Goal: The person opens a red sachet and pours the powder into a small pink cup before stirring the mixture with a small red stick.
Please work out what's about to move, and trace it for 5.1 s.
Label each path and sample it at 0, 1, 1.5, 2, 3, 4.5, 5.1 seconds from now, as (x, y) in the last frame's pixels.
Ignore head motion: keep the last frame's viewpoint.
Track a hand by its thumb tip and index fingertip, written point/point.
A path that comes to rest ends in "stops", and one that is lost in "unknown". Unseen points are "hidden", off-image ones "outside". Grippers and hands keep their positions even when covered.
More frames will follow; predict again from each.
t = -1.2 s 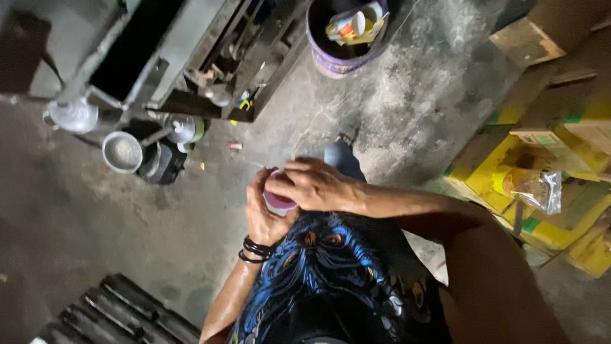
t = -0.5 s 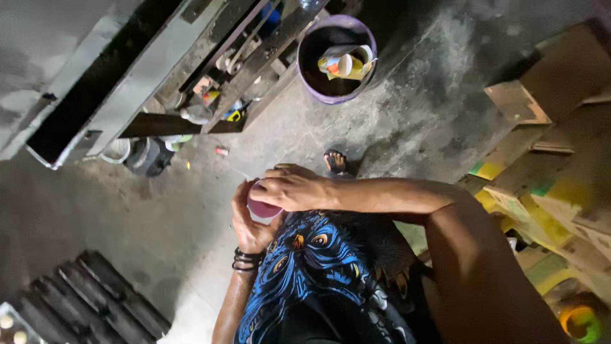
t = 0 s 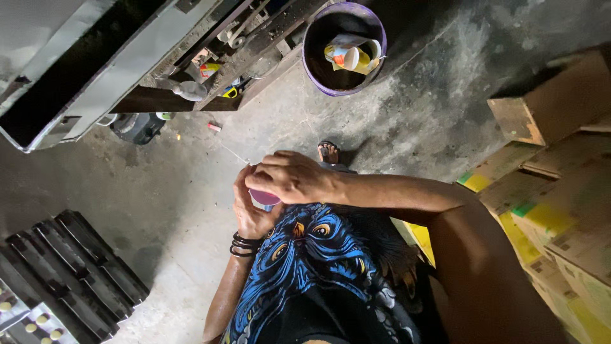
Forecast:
small pink cup: (264, 190) (271, 181) (266, 182) (266, 189) (267, 190) (235, 221) (191, 260)
left hand: (285, 194)/(246, 165) (291, 188)/(254, 161) (285, 189)/(246, 164) (285, 195)/(248, 169) (284, 201)/(246, 174) (257, 222)/(211, 215) (210, 260)/(166, 260)
right hand: (266, 192)/(254, 184) (277, 179)/(264, 173) (268, 179)/(255, 176) (263, 186)/(254, 183) (285, 196)/(271, 199) (368, 117)/(368, 114) (334, 144)/(332, 139)

